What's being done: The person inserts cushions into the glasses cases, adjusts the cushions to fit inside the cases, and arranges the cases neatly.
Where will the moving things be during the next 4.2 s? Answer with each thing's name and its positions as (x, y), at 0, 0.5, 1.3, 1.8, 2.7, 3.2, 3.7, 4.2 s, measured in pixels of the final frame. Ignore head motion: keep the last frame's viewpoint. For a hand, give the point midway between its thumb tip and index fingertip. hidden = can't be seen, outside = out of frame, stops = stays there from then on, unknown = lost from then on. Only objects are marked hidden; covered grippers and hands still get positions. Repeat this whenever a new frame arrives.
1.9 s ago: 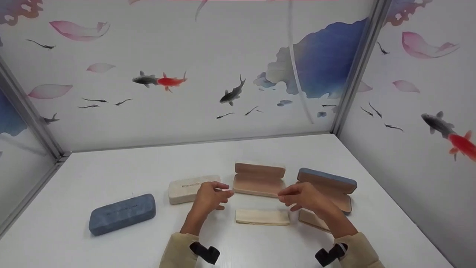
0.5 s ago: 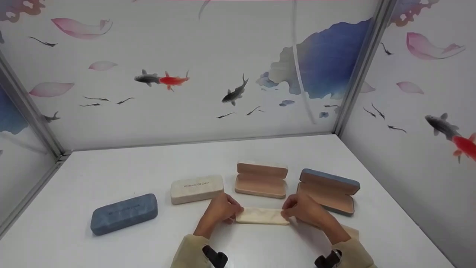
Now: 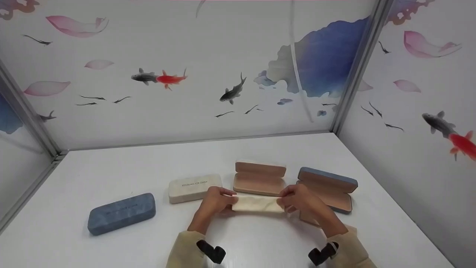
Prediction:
cream folded cloth: (258, 204) (257, 194) (257, 184) stops
left hand: (241, 199) (239, 185) (237, 177) (237, 176) stops
right hand: (280, 200) (279, 193) (282, 182) stops

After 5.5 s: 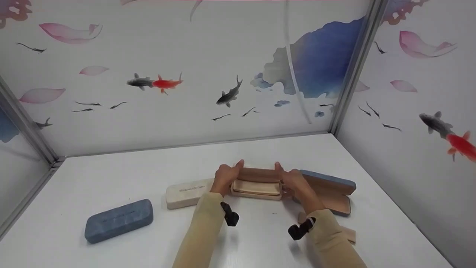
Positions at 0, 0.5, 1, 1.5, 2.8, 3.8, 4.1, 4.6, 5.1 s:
left hand: (239, 166) (241, 167) (242, 171) (243, 176) (241, 178) (240, 181) (241, 183) (240, 184) (239, 174)
right hand: (284, 170) (280, 173) (281, 172) (281, 175) (280, 184) (278, 184) (277, 187) (279, 187) (288, 175)

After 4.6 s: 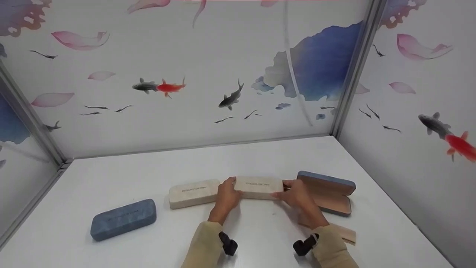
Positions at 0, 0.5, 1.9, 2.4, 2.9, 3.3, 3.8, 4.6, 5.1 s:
tan folded cloth: (337, 232) (337, 232) (337, 232) (337, 232) (334, 229) (332, 229) (331, 229) (328, 207) (325, 194)
left hand: (241, 185) (240, 174) (296, 199) (301, 208) (304, 213) (305, 214) (306, 216) (302, 197) (299, 185)
right hand: (280, 187) (288, 176) (345, 208) (349, 220) (349, 227) (350, 230) (350, 231) (347, 208) (344, 198)

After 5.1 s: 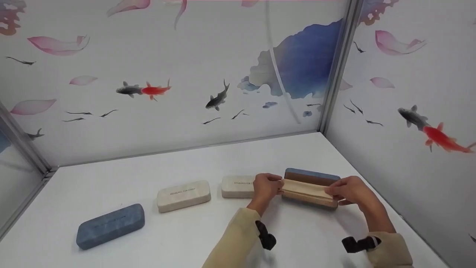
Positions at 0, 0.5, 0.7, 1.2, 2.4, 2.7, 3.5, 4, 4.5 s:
left hand: (286, 182) (286, 180) (287, 180) (290, 182) (290, 184) (289, 175) (295, 174) stops
right hand: (330, 192) (329, 190) (330, 191) (329, 194) (335, 193) (342, 184) (338, 178) (336, 182) (335, 184)

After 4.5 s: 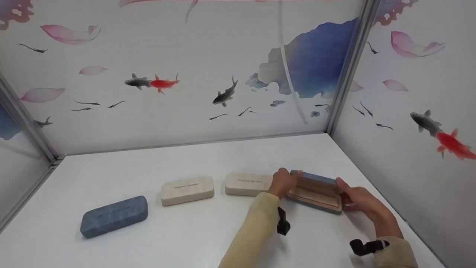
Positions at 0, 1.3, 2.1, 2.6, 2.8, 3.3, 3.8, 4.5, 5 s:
left hand: (298, 173) (298, 177) (296, 185) (296, 186) (296, 186) (296, 187) (296, 188) (295, 189) (289, 187)
right hand: (341, 186) (339, 189) (341, 196) (341, 197) (341, 197) (340, 200) (341, 200) (341, 201) (340, 197)

